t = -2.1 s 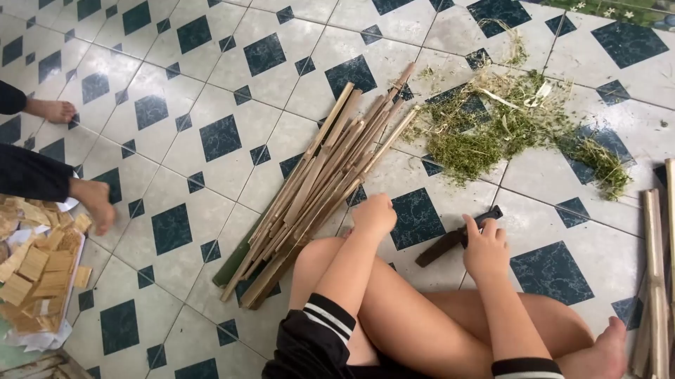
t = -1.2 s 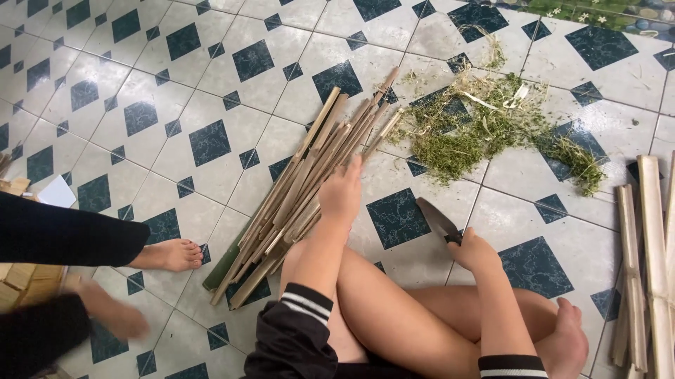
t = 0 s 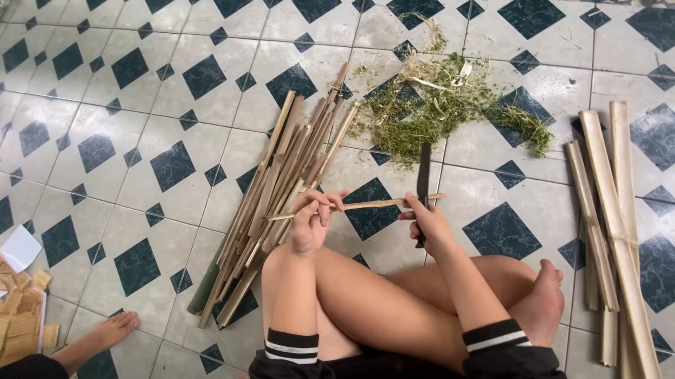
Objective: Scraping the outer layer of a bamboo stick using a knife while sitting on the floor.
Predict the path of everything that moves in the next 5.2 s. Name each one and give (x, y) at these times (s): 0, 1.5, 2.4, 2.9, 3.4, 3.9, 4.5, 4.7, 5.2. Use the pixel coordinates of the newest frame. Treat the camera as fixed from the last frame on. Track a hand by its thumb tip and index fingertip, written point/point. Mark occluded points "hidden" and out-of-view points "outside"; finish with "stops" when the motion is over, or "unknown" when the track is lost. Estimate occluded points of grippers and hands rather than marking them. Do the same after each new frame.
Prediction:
black-handled knife: (423, 193) (426, 185) (398, 195) (412, 186) (412, 186) (402, 195) (440, 182) (407, 194) (442, 185)
flat brown bamboo strip: (356, 206) (379, 192) (366, 206) (367, 206) stops
left hand: (316, 200)/(326, 205) (367, 203)/(365, 190) (358, 208)/(362, 215) (361, 208)/(362, 215) (360, 208)/(363, 212) (358, 204)/(361, 205) (360, 207)/(361, 207) (358, 207)/(360, 206) (356, 205)/(359, 211)
right hand: (410, 194)/(406, 208) (415, 192)/(410, 205) (405, 206)/(414, 218) (418, 196)/(427, 210) (418, 199)/(430, 211) (414, 215)/(424, 209) (437, 210)/(446, 206) (418, 218)/(424, 209) (443, 209)/(451, 206)

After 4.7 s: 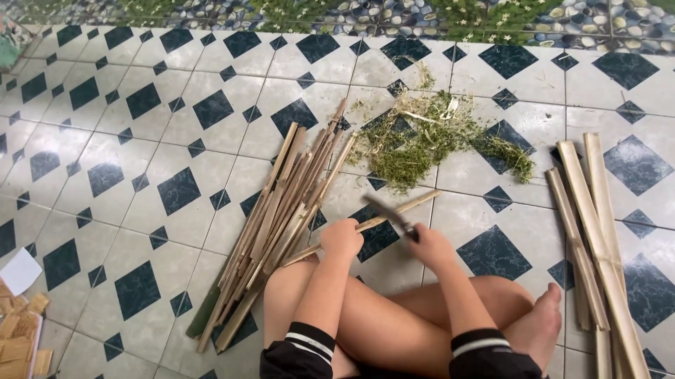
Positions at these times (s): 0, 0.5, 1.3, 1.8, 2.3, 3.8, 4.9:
black-handled knife: (398, 220) (430, 212) (394, 226) (404, 219) (400, 226) (402, 221) (394, 213)
left hand: (352, 232)/(354, 231) (351, 230)/(353, 236) (353, 231)/(353, 235) (354, 232)/(354, 237) (354, 232)/(354, 237) (351, 235)/(349, 241) (341, 236)/(342, 241)
right hand: (409, 243)/(414, 235) (432, 235)/(439, 232) (411, 245)/(418, 242) (416, 243)/(420, 242) (415, 244)/(420, 246) (404, 230)/(421, 237) (404, 229)/(412, 233)

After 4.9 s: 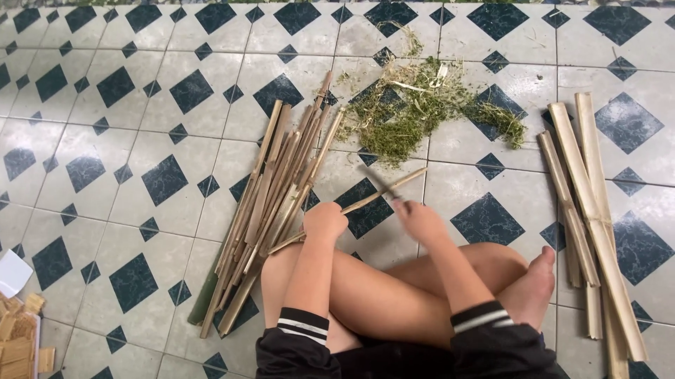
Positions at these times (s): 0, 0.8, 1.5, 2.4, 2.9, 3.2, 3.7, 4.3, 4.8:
black-handled knife: (387, 189) (398, 188) (374, 206) (399, 188) (403, 187) (421, 181) (439, 176) (386, 197) (380, 199)
left hand: (334, 216)/(336, 221) (337, 216)/(337, 223) (336, 217)/(337, 228) (333, 216)/(334, 230) (337, 221)/(338, 233) (337, 218)/(339, 231) (339, 220)/(339, 228) (343, 225)/(345, 229) (352, 216)/(345, 216)
right hand: (397, 205)/(405, 208) (407, 200)/(419, 213) (383, 216)/(396, 225) (406, 199)/(419, 212) (411, 199)/(425, 212) (429, 193)/(437, 209) (442, 187)/(455, 201) (395, 207)/(406, 219) (391, 209)/(399, 224)

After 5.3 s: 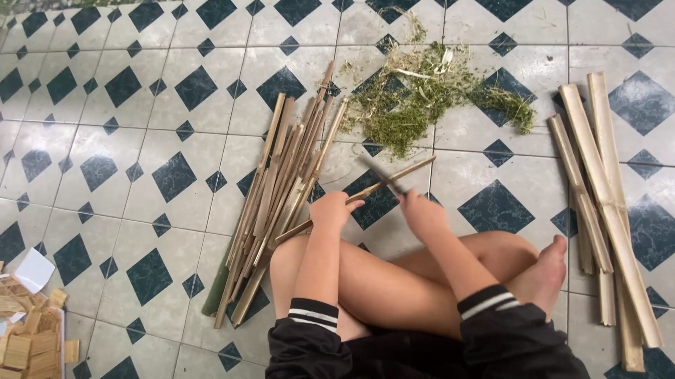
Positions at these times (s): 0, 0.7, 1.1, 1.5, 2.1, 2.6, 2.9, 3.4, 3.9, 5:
black-handled knife: (389, 182) (393, 190) (423, 169) (418, 172) (426, 166) (434, 163) (419, 170) (456, 129) (429, 144) (411, 146)
flat brown bamboo strip: (355, 197) (353, 199) (353, 197) (353, 198) (350, 198) (347, 200) (353, 197) (381, 114) (384, 128) (381, 139)
left hand: (359, 200)/(345, 213) (360, 201)/(343, 212) (360, 199)/(343, 212) (361, 198)/(343, 215) (359, 196)/(342, 214) (359, 196)/(341, 214) (359, 195)/(343, 211) (361, 138)/(356, 135) (363, 144)/(359, 139) (369, 152)/(368, 150)
right hand: (400, 200)/(413, 206) (413, 205)/(429, 207) (428, 189)/(443, 199) (425, 194)/(439, 202) (433, 186)/(447, 196) (442, 183)/(453, 193) (431, 187)/(444, 196) (442, 160)/(448, 169) (445, 161)/(458, 159) (430, 169)/(434, 164)

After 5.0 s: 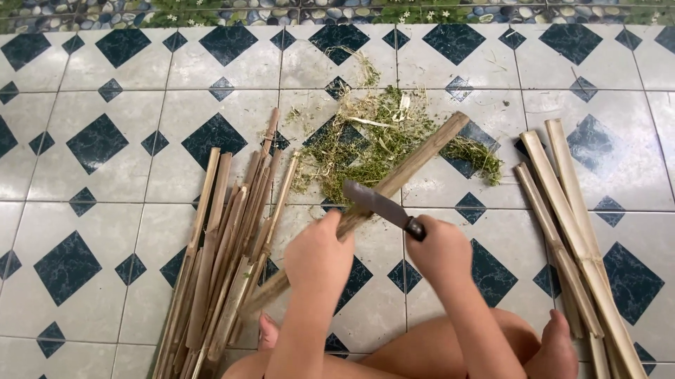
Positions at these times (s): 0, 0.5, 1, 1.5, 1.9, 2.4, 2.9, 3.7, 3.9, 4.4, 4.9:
black-handled knife: (388, 210) (390, 209) (374, 214) (388, 209) (409, 194) (389, 215) (390, 209) (403, 198) (382, 210) (391, 210) (404, 207)
flat brown bamboo strip: (358, 212) (362, 215) (357, 223) (353, 230) (344, 230) (359, 228) (366, 222) (369, 223) (365, 225) (352, 230) (359, 232)
left hand: (344, 230)/(342, 224) (352, 230)/(344, 227) (353, 237)/(343, 234) (351, 241)/(339, 247) (344, 242)/(334, 251) (358, 243)/(342, 251) (360, 241)/(349, 248) (361, 244)/(354, 256) (360, 243)/(351, 257) (347, 245)/(340, 264) (354, 252)/(342, 262)
right hand: (414, 238)/(417, 230) (412, 235)/(415, 228) (400, 243)/(400, 235) (416, 233)/(416, 225) (424, 230)/(430, 227) (418, 233)/(415, 232) (410, 239)/(411, 232) (431, 226)/(435, 218) (407, 236)/(407, 227) (417, 238)/(419, 229) (437, 224)/(434, 231)

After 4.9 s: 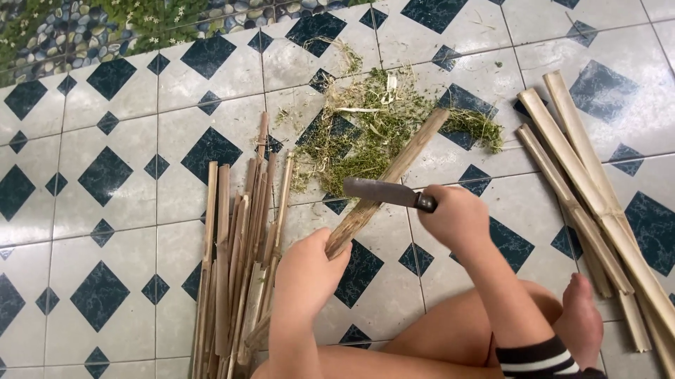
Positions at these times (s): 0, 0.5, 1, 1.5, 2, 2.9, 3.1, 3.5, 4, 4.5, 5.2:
black-handled knife: (393, 194) (391, 186) (383, 190) (392, 186) (397, 185) (387, 184) (372, 201) (383, 188) (401, 180) (450, 156) (447, 156)
flat brown bamboo strip: (347, 227) (342, 237) (335, 245) (329, 251) (317, 247) (314, 247) (322, 237) (311, 235) (296, 232) (342, 210) (363, 208)
left hand: (344, 248)/(334, 260) (340, 254)/(331, 265) (339, 257)/(327, 267) (331, 265)/(321, 268) (317, 263)/(310, 267) (311, 266)/(310, 268) (313, 264)/(312, 264) (311, 254)/(304, 256) (299, 238)/(297, 252) (334, 238)/(322, 250) (331, 240)/(327, 246)
right hand: (428, 206)/(427, 213) (420, 207)/(424, 219) (412, 209)/(416, 221) (429, 204)/(428, 215) (422, 209)/(421, 218) (411, 206)/(417, 220) (400, 220)/(397, 229) (411, 212)/(417, 223) (418, 209)/(420, 220) (417, 183)/(414, 191) (409, 190)/(412, 182)

